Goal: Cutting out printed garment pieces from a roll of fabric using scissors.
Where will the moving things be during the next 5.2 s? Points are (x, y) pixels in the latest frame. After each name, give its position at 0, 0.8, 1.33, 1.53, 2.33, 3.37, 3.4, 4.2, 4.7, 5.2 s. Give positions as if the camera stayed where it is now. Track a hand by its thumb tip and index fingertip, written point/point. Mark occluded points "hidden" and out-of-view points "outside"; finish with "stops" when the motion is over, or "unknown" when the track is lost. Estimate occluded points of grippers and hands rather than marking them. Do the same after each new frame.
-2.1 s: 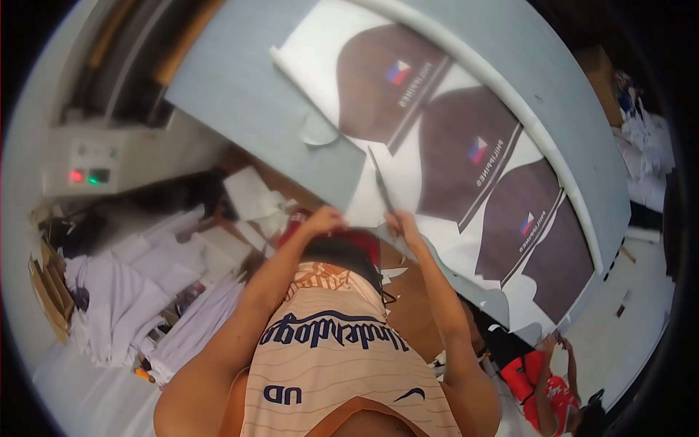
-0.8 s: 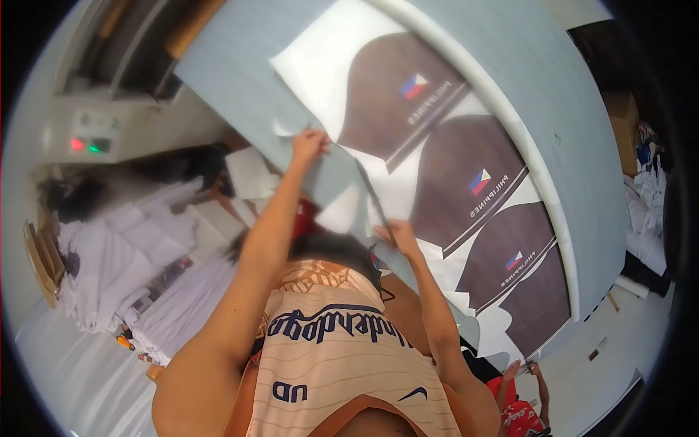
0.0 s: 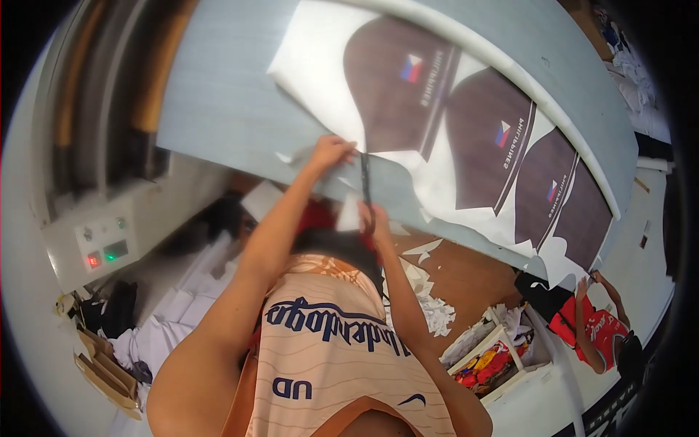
black scissors: (366, 188) (364, 147) (356, 107) (350, 86) (390, 155) (400, 209) (398, 208) (411, 191) (405, 188) (408, 179)
brown printed sleeve panel with flag: (399, 85) (399, 85) (399, 85) (399, 85) (399, 85) (390, 82) (389, 83) (384, 84) (379, 84) (375, 82)
curled white offcut: (315, 76) (305, 82) (305, 76) (303, 79) (272, 115) stops
left hand: (354, 143)/(353, 151) (353, 143)/(352, 150) (353, 142)/(353, 149) (352, 144)/(352, 151) (314, 183)/(308, 196) (410, 172)/(398, 186) (410, 172)/(398, 186) (408, 170)/(397, 184) (397, 168)/(386, 180) (398, 164)/(388, 181)
right hand: (361, 203)/(359, 213) (358, 165)/(369, 177) (350, 126)/(357, 140) (343, 100)/(357, 113) (375, 187)/(379, 199) (384, 225)/(379, 234) (383, 225)/(378, 233) (398, 207)/(397, 218) (396, 198)/(397, 212) (396, 199)/(397, 215)

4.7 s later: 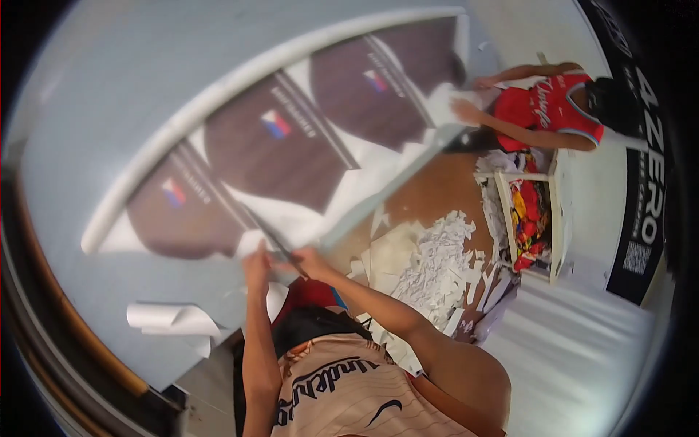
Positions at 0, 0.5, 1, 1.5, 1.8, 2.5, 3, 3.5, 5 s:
black scissors: (280, 249) (271, 244) (270, 230) (253, 214) (244, 208) (232, 194) (219, 175) (213, 168) (181, 123)
brown printed sleeve panel with flag: (186, 210) (180, 216) (177, 214) (175, 213) (173, 214) (171, 212) (170, 211) (169, 209) (152, 192)
right hand: (284, 264)/(297, 269) (282, 267)/(298, 272) (276, 256)/(291, 261) (263, 235)/(273, 245) (252, 233)/(265, 240) (235, 219)/(252, 226) (221, 198)/(235, 205) (212, 189)/(230, 195) (182, 131)/(193, 140)

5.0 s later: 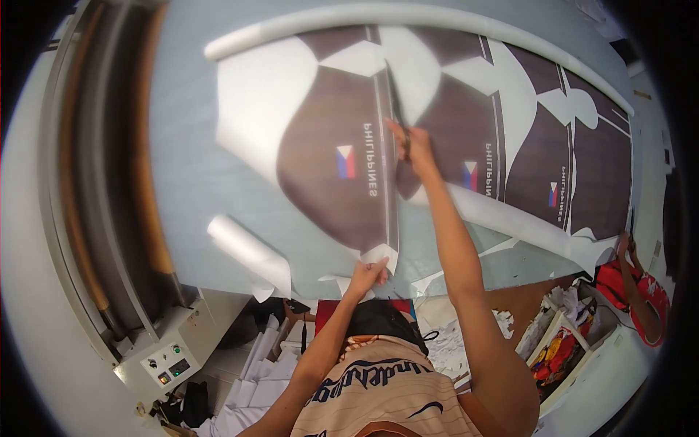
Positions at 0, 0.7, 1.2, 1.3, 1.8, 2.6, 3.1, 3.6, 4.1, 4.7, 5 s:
black scissors: (398, 114) (428, 69) (415, 53) (404, 51) (371, 50) (355, 57) (350, 56) (425, 62) (430, 62) (427, 61) (423, 61)
brown printed sleeve panel with flag: (336, 162) (344, 167) (343, 165) (346, 166) (349, 171) (342, 164) (320, 137) (326, 118) (326, 117) (325, 118) (331, 116)
left hand: (387, 258)/(385, 276) (385, 261)/(384, 272) (380, 262)/(377, 279) (384, 262)/(380, 278) (393, 264)/(390, 280) (369, 256)/(359, 263) (358, 90)/(350, 74) (376, 97)/(357, 75) (384, 98)/(354, 68) (384, 96)/(357, 74) (390, 79)/(375, 77)
right hand: (394, 122)/(398, 137) (446, 83)/(462, 83) (438, 60)/(453, 57) (428, 56)/(444, 51) (392, 53)/(408, 48) (375, 62)/(393, 55) (374, 64)/(393, 57) (453, 69)/(468, 66) (459, 71)/(473, 64) (451, 73)/(461, 59) (451, 74)/(461, 59)

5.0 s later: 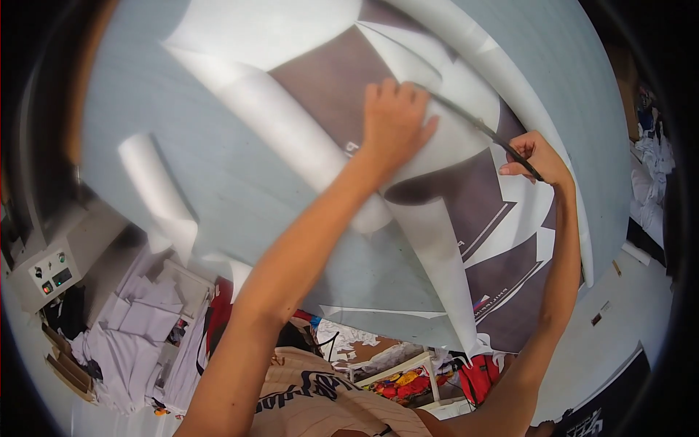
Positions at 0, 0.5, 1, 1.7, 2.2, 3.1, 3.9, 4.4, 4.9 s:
black scissors: (485, 129) (479, 127) (458, 120) (431, 99) (423, 95) (417, 85) (422, 54) (381, 22) outside
brown printed sleeve panel with flag: (325, 107) (338, 95) (339, 92) (331, 93) (327, 95) (321, 98) (313, 94) (314, 97) (305, 110)
left hand: (434, 118)/(420, 103) (431, 106)/(426, 108) (433, 103)/(430, 104) (432, 115)/(427, 116) (429, 122)/(423, 118) (421, 124)/(413, 119) (408, 120)/(403, 115) (406, 124)/(403, 121) (403, 136)/(401, 131)
right hand: (500, 174)/(524, 169) (497, 169)/(520, 170) (469, 165)/(489, 176) (441, 141)/(453, 154) (428, 133)/(440, 147) (424, 117)/(439, 136) (445, 94)/(467, 111) (402, 52)/(440, 65) (269, 7)/(311, 6)

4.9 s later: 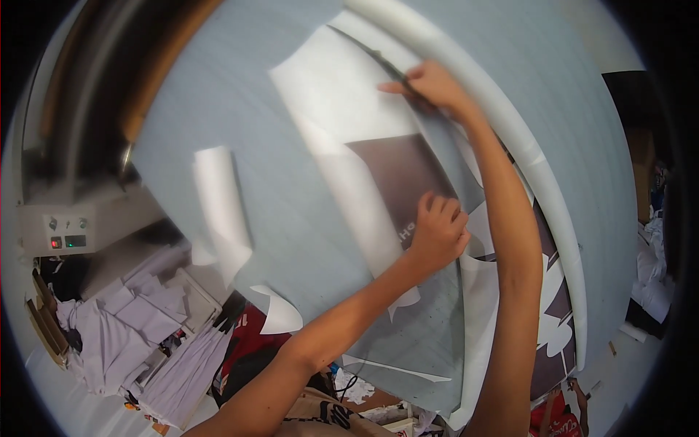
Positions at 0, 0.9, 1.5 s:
black scissors: (384, 64) (433, 137) (439, 414)
brown printed sleeve panel with flag: (388, 186) (354, 236) (358, 365)
left hand: (459, 226)/(459, 222) (288, 244)/(280, 219) (328, 332)/(334, 315)
right hand: (386, 89)/(418, 100) (432, 177)/(446, 186) (423, 414)/(422, 411)

